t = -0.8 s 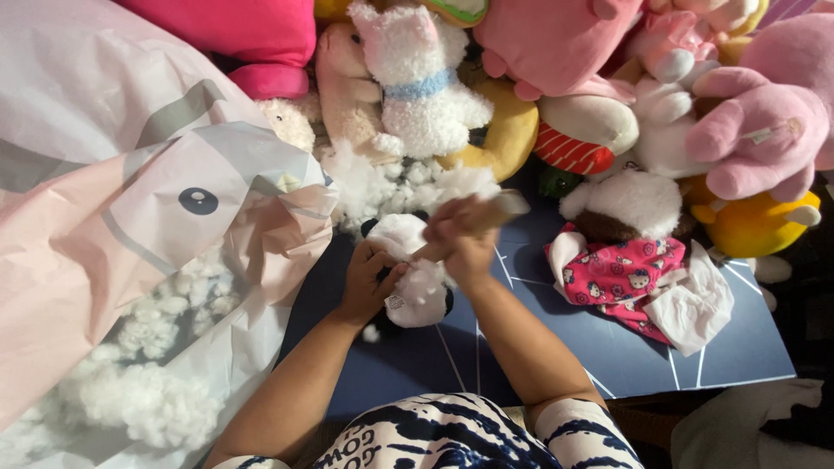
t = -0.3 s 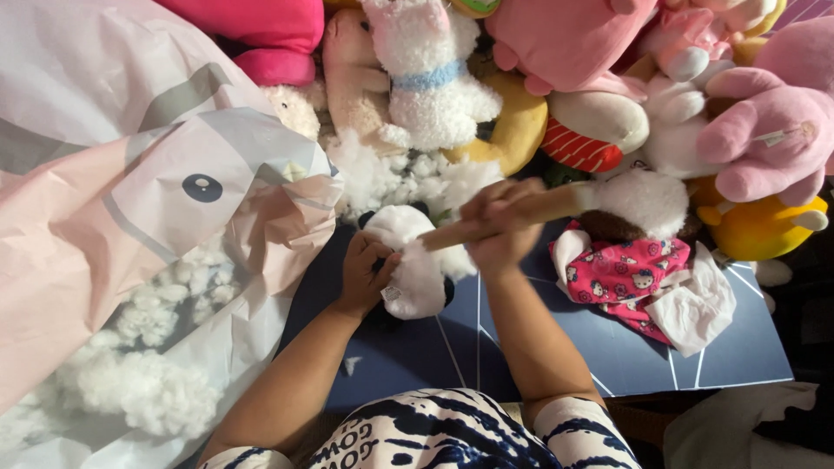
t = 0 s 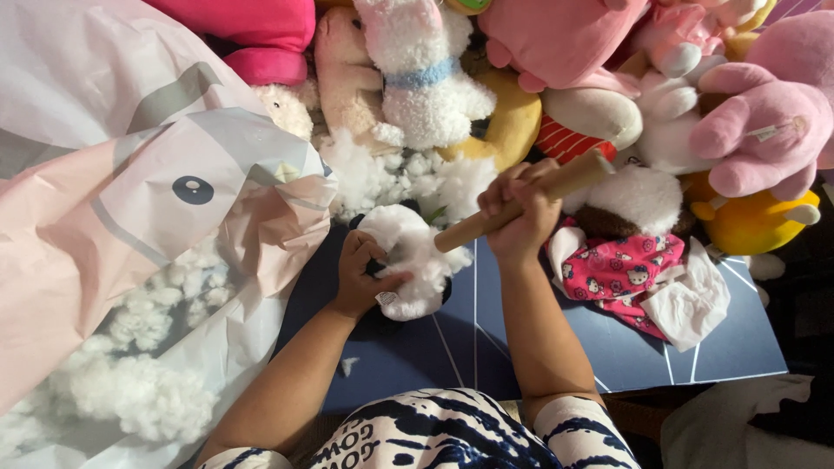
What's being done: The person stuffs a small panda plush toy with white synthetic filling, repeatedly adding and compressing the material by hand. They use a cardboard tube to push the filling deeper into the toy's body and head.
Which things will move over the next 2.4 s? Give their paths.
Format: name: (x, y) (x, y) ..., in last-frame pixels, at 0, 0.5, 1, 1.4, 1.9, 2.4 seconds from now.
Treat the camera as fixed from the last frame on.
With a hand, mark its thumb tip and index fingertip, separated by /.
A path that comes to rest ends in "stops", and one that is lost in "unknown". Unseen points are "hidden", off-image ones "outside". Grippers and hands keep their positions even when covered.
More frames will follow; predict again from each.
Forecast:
cardboard tube: (524, 201) (530, 218) (499, 225) (454, 231) (462, 223) (471, 227)
left hand: (408, 271)/(378, 265) (398, 251)/(380, 265) (393, 250)/(371, 274) (376, 254)/(374, 278) (367, 252)/(376, 276) (367, 252)/(377, 276)
right hand: (511, 186)/(527, 191) (522, 205)/(543, 210) (483, 212)/(503, 217) (428, 228)/(447, 226) (434, 218)/(450, 216) (447, 221)/(462, 225)

